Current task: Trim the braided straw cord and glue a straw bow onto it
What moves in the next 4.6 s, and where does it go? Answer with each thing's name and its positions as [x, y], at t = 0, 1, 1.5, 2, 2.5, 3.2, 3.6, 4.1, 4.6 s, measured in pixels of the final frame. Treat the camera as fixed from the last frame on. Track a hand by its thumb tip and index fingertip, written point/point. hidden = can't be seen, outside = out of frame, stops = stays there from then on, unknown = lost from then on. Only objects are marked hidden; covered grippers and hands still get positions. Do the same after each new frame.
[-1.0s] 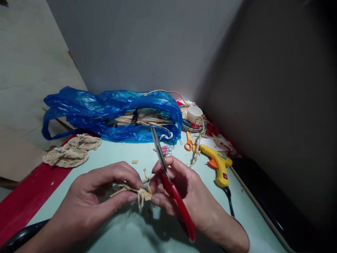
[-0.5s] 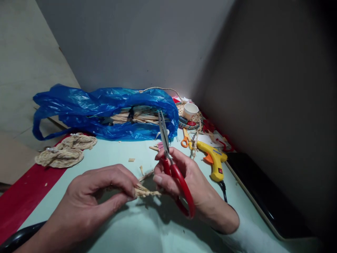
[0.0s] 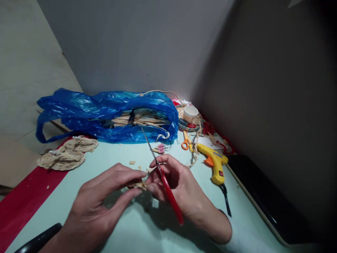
red-handled scissors: [164, 180] [169, 175] [179, 164] [165, 187] [165, 188] [165, 185] [165, 181] [181, 163] [184, 161]
braided straw cord: [141, 186] [145, 186] [145, 187] [130, 181] [144, 196] [134, 180] [138, 187] [145, 179] [148, 170]
left hand: [139, 186]/[147, 182] [137, 185]/[146, 189] [117, 177]/[122, 180] [109, 173]/[113, 177] [110, 175]/[114, 179] [111, 171]/[113, 174] [117, 180]/[125, 179] [136, 180]/[136, 187] [131, 170]/[134, 177]
right hand: [141, 196]/[155, 168] [143, 188]/[158, 165] [158, 177]/[165, 159] [151, 217]/[155, 189] [156, 206]/[156, 192] [151, 203]/[156, 189] [147, 209]/[151, 181] [160, 171]/[166, 161] [168, 160]/[172, 150]

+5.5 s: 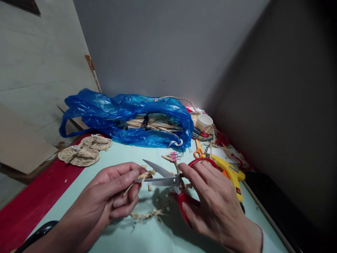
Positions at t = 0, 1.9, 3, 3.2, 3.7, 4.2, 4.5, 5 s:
red-handled scissors: [182, 183] [178, 190] [177, 194] [177, 195] [178, 192] [184, 189] [182, 189] [192, 175]
braided straw cord: [147, 175] [149, 214] [155, 215] [154, 217] [154, 216] [161, 205] [161, 201] [164, 180]
left hand: [144, 171]/[143, 177] [150, 174]/[146, 186] [158, 183]/[151, 199] [155, 181]/[152, 194] [153, 176]/[150, 186] [160, 191]/[156, 204] [158, 185]/[156, 198] [170, 189]/[165, 175]
right hand: [183, 194]/[177, 171] [179, 203]/[173, 188] [178, 202]/[176, 190] [178, 204]/[176, 193] [179, 198]/[179, 196] [168, 222]/[170, 184] [170, 218]/[171, 181] [172, 194]/[179, 169]

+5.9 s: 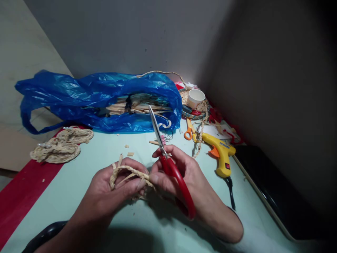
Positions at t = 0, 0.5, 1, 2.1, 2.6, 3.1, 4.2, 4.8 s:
red-handled scissors: [168, 163] [173, 161] [159, 170] [159, 173] [161, 172] [163, 171] [164, 165] [161, 173]
braided straw cord: [140, 174] [143, 179] [132, 181] [110, 166] [115, 167] [115, 166] [138, 181] [133, 189]
left hand: [148, 176]/[146, 176] [140, 166]/[141, 172] [114, 151]/[112, 138] [105, 153]/[113, 146] [109, 155]/[117, 150] [105, 153]/[111, 147] [138, 179]/[138, 170] [133, 182]/[136, 190]
right hand: [144, 186]/[158, 157] [152, 172]/[163, 154] [167, 178]/[158, 158] [166, 179]/[156, 162] [167, 176]/[157, 162] [170, 176]/[159, 170] [142, 194]/[150, 167] [134, 208]/[148, 170]

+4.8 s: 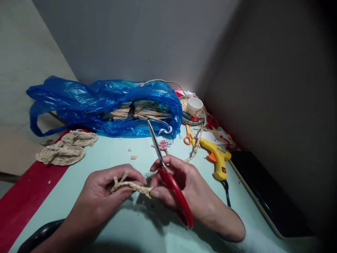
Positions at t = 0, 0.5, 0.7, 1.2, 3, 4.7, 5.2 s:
red-handled scissors: [166, 174] [160, 181] [158, 184] [171, 168] [185, 162] [176, 173] [168, 176]
braided straw cord: [141, 189] [139, 190] [142, 195] [148, 173] [144, 167] [147, 174] [129, 188]
left hand: [140, 183]/[143, 190] [137, 186]/[140, 188] [146, 181]/[140, 182] [132, 177]/[135, 178] [112, 185]/[119, 183] [131, 170]/[128, 173] [120, 173]/[119, 166]
right hand: [144, 204]/[154, 172] [151, 198]/[151, 179] [161, 190]/[153, 179] [169, 176]/[165, 160] [177, 164]/[174, 156] [181, 177]/[173, 159] [173, 181]/[165, 164]

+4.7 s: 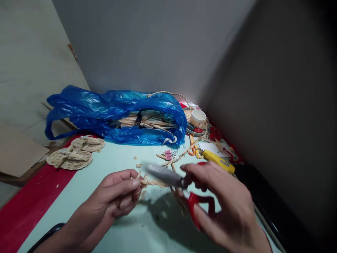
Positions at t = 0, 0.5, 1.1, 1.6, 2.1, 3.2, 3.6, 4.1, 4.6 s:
red-handled scissors: [185, 185] [176, 187] [176, 188] [175, 190] [191, 179] [170, 205] [168, 208] [168, 206] [174, 206]
braided straw cord: [155, 184] [140, 197] [142, 198] [143, 200] [159, 180] [156, 215] [156, 221] [155, 216] [154, 209]
left hand: [142, 179]/[138, 182] [132, 182]/[129, 174] [133, 183]/[130, 174] [136, 181]/[133, 176] [141, 177]/[142, 169] [138, 186]/[140, 193] [143, 190]/[142, 197] [142, 191]/[143, 194] [141, 189]/[141, 187]
right hand: [189, 189]/[182, 171] [180, 193]/[173, 174] [182, 192]/[174, 176] [183, 190]/[174, 178] [177, 188]/[184, 178] [164, 223]/[162, 197] [151, 247]/[160, 203] [154, 234]/[167, 212] [157, 234]/[176, 221]

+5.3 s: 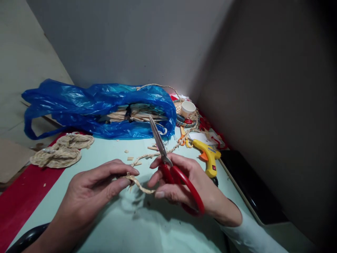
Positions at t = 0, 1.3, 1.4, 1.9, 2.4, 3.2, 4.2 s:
red-handled scissors: [169, 167] [167, 187] [167, 187] [172, 189] [173, 190] [173, 189] [177, 179]
braided straw cord: [145, 190] [138, 185] [137, 185] [139, 186] [139, 189] [139, 186] [136, 182]
left hand: [129, 177]/[135, 174] [120, 171]/[118, 173] [118, 171]/[116, 173] [118, 174]/[118, 175] [118, 175]/[115, 176] [118, 173]/[113, 174] [118, 172]/[110, 172]
right hand: [153, 195]/[153, 170] [155, 206]/[159, 191] [156, 207]/[159, 191] [163, 205]/[163, 199] [162, 210]/[166, 205] [159, 214]/[164, 200] [159, 191]/[167, 193]

